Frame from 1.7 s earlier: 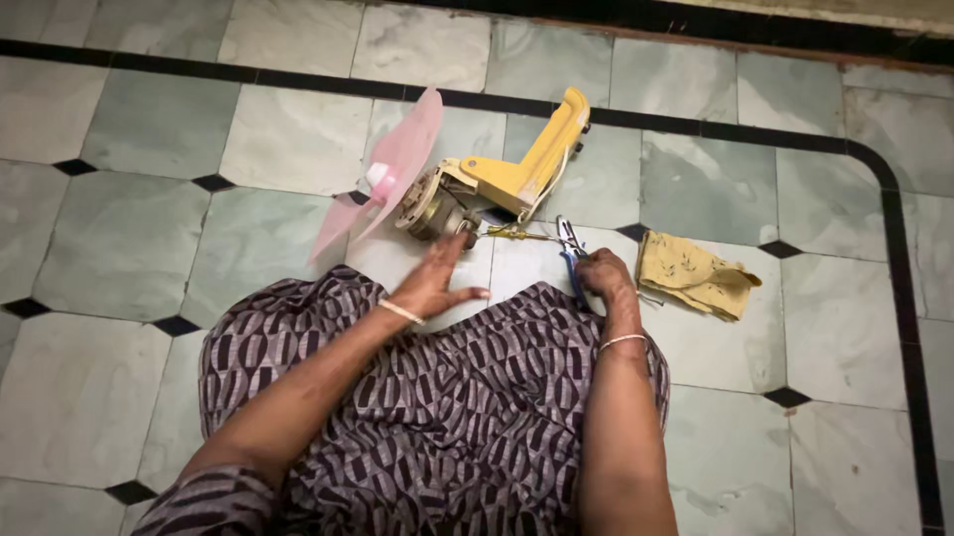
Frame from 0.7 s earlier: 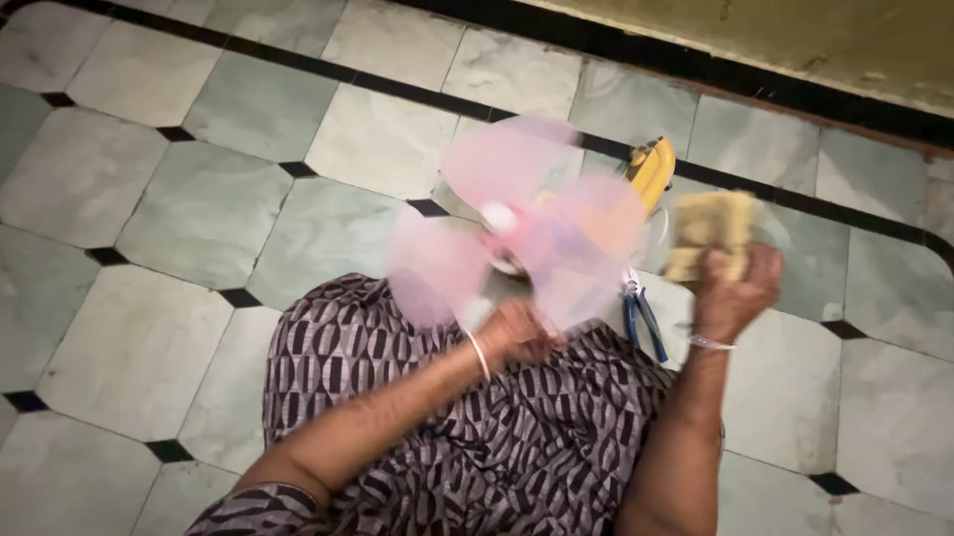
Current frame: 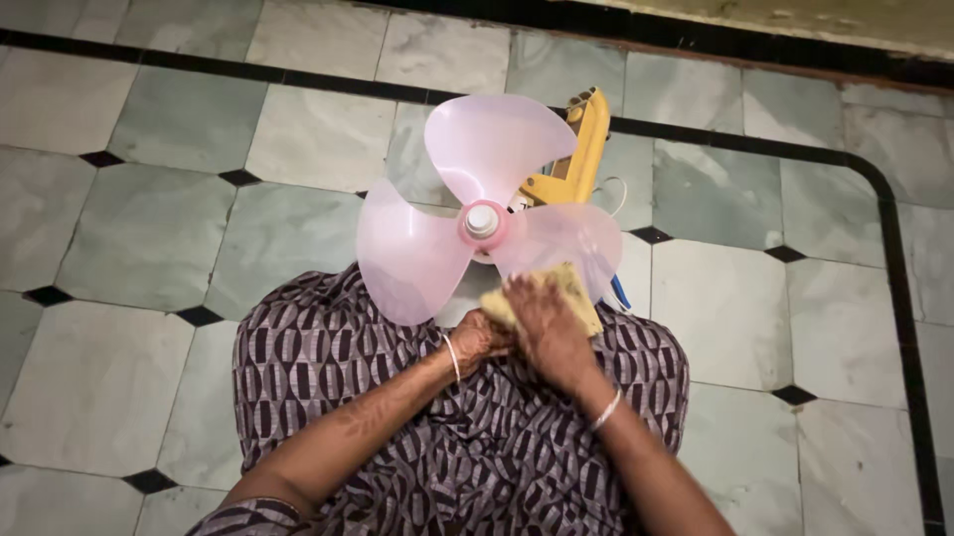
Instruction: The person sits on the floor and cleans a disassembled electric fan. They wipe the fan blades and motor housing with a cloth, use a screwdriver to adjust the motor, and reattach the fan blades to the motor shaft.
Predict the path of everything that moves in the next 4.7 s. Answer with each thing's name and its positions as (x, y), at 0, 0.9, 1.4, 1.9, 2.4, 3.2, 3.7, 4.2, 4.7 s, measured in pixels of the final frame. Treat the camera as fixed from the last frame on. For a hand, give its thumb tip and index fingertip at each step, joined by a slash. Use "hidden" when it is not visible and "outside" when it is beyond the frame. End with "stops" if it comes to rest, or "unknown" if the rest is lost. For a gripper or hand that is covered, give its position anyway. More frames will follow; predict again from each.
electric fan with pink blades and yellow base: (499, 211) (498, 210) (501, 204) (506, 201) (514, 228) (513, 237) (515, 238) (517, 233) (510, 232)
yellow patterned cloth: (544, 302) (575, 237) (548, 288) (544, 249) (532, 273) (521, 173) (470, 222) (434, 166) (515, 152)
white fan blade cap nut: (481, 220) (484, 220) (486, 214) (489, 211) (493, 245) (491, 259) (498, 257) (505, 256) hidden
left hand: (513, 342)/(517, 320) (516, 331)/(521, 312) (514, 324)/(516, 303) (513, 328)/(517, 306) (499, 291)/(505, 267) (375, 173)/(413, 177) (370, 178)/(402, 179) (368, 183)/(407, 170) (358, 176)/(406, 174)
right hand: (524, 327)/(513, 285) (551, 255)/(551, 217) (525, 313)/(514, 278) (512, 277)/(511, 226) (512, 290)/(513, 254) (522, 203)/(523, 168) (475, 255)/(456, 222) (412, 208)/(403, 170) (482, 171)/(476, 141)

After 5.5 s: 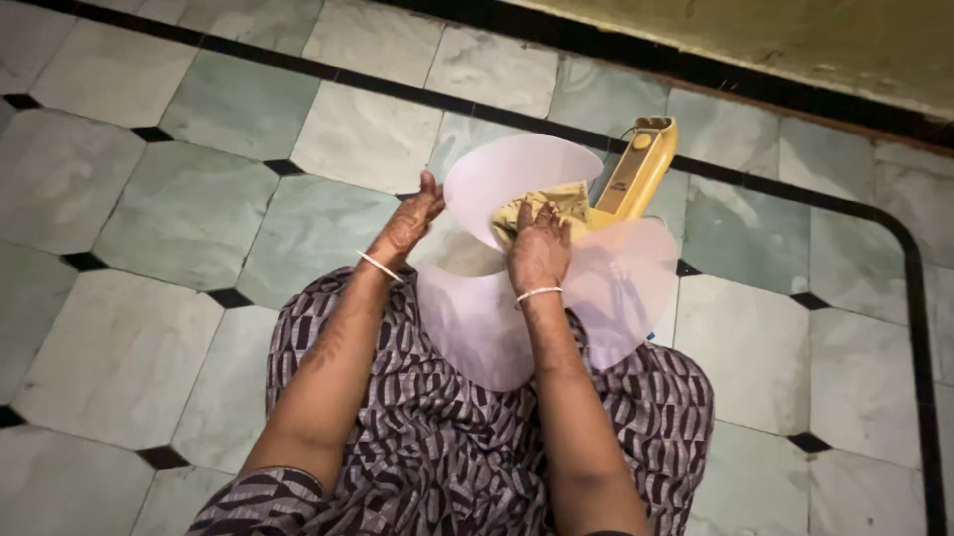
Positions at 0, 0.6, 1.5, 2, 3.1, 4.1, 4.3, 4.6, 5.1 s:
yellow patterned cloth: (543, 213) (461, 308) (462, 323) (529, 370) (521, 269) (548, 300) (540, 305) (485, 280) (512, 209)
left hand: (423, 184)/(442, 193) (421, 286)/(421, 284) (419, 290)/(420, 288) (421, 292)/(432, 286) (426, 215)/(427, 222) (429, 215)/(429, 225) (425, 215)/(426, 224) (428, 213)/(429, 202) (427, 217)/(430, 198)
right hand: (524, 235)/(528, 203) (440, 356)/(423, 325) (448, 357)/(430, 329) (544, 404)/(520, 357) (510, 308)/(497, 272) (539, 330)/(549, 284) (524, 325)/(537, 293) (503, 302)/(503, 269) (502, 244)/(488, 198)

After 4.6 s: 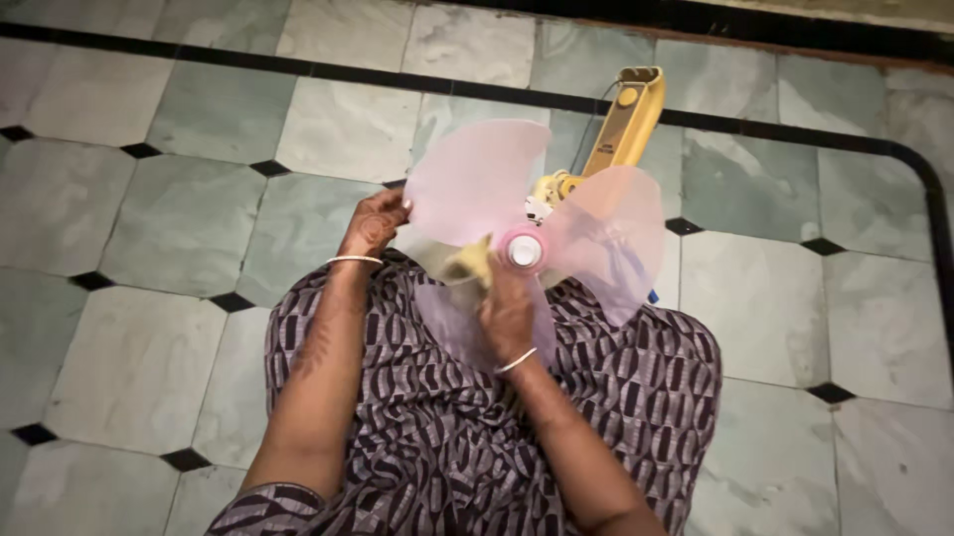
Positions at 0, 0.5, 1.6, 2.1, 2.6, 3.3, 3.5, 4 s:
yellow patterned cloth: (470, 265) (490, 190) (476, 167) (469, 247) (570, 248) (586, 158) (637, 190) (631, 219)
left hand: (407, 203)/(409, 192) (407, 207)/(409, 187) (402, 212)/(406, 186) (405, 206)/(405, 185) (523, 281)/(533, 235) stops
right hand: (490, 286)/(487, 253) (484, 226)/(465, 181) (462, 194)/(454, 162) (466, 284)/(436, 253) (548, 288)/(541, 237) (559, 201)/(545, 156) (600, 217)/(613, 170) (608, 258)/(639, 220)

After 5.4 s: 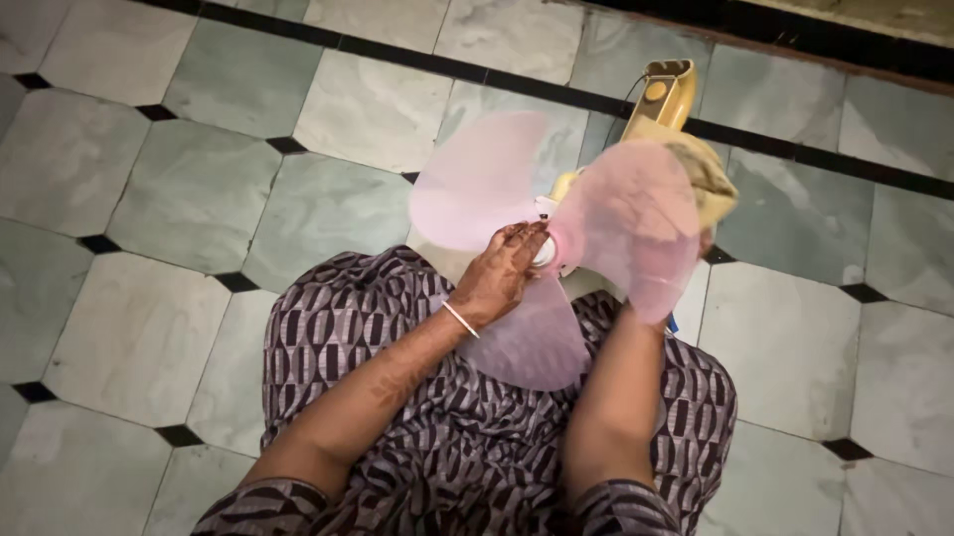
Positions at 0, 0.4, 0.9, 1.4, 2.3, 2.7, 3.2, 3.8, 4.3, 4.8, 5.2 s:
electric fan with pink blades and yellow base: (556, 231) (538, 221) (538, 206) (509, 195) (503, 193) (497, 194) (502, 188) (497, 184) (508, 182) (552, 200) (561, 195)
yellow patterned cloth: (684, 179) (568, 259) (700, 252) (595, 245) (464, 197) (480, 206) (497, 215) (498, 253) (499, 283) (644, 277) (558, 303)
white fan blade cap nut: (543, 250) (514, 229) (519, 208) (453, 195) (447, 194) (445, 194) (448, 190) (445, 189) (466, 182) (541, 205) (545, 199)
left hand: (525, 272)/(542, 226) (496, 249)/(512, 207) (517, 237)/(508, 188) (474, 272)/(463, 238) (429, 222)/(430, 198) (442, 221)/(425, 195) (471, 233)/(448, 205) (471, 229)/(441, 201) (427, 207)/(410, 184) (413, 241)/(406, 218) (446, 243)/(432, 233)
right hand: (681, 203)/(662, 180) (605, 248)/(590, 232) (721, 300)/(712, 266) (630, 272)/(618, 246) (440, 226)/(452, 187) (433, 268)/(435, 247) (494, 235)/(500, 201) (450, 259)/(459, 227) (504, 242)/(516, 232) (666, 256)/(668, 250) (582, 298)/(571, 289)

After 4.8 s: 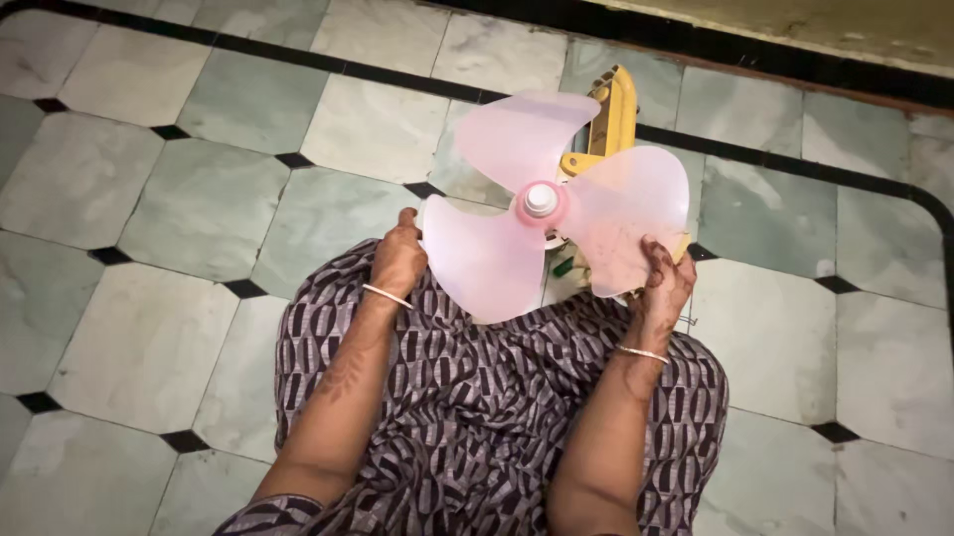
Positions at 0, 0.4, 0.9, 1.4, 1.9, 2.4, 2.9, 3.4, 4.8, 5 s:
electric fan with pink blades and yellow base: (552, 194) (560, 190) (550, 187) (566, 193) (559, 180) (566, 196) (577, 216) (576, 221) stops
yellow patterned cloth: (641, 265) (559, 292) (550, 254) (454, 289) (534, 321) (635, 309) (718, 309) (711, 325) stops
white fan blade cap nut: (541, 198) (545, 194) (533, 189) (551, 199) (544, 184) (555, 204) (569, 231) (571, 237) (565, 243) (561, 246)
left hand: (419, 235)/(412, 213) (450, 237)/(437, 228) (458, 247)/(423, 211) (470, 252)/(432, 209) (468, 252)/(436, 222) (462, 255)/(441, 222) (465, 255)/(449, 217) (463, 257)/(458, 219) (454, 261)/(462, 222) (450, 260)/(458, 224)
right hand: (661, 245)/(663, 239) (582, 285)/(571, 279) (564, 260)/(543, 237) (490, 268)/(463, 255) (599, 302)/(574, 286) (655, 277)/(659, 281) (803, 298)/(797, 297) (559, 219)/(594, 227) (540, 243)/(558, 241) (542, 263)/(563, 242)

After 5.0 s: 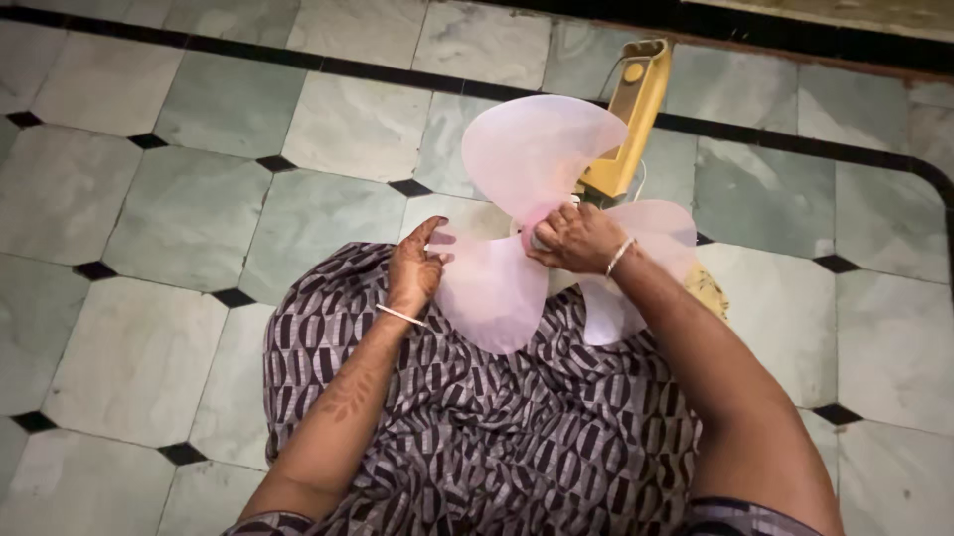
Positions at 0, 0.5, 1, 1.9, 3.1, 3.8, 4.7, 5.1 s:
right hand: (531, 254)/(551, 231) (530, 223)/(551, 220) (564, 247)/(543, 224) (577, 254)/(594, 194) (553, 261)/(576, 197) (557, 256)/(585, 191) (549, 242)/(548, 218) (525, 257)/(528, 220)

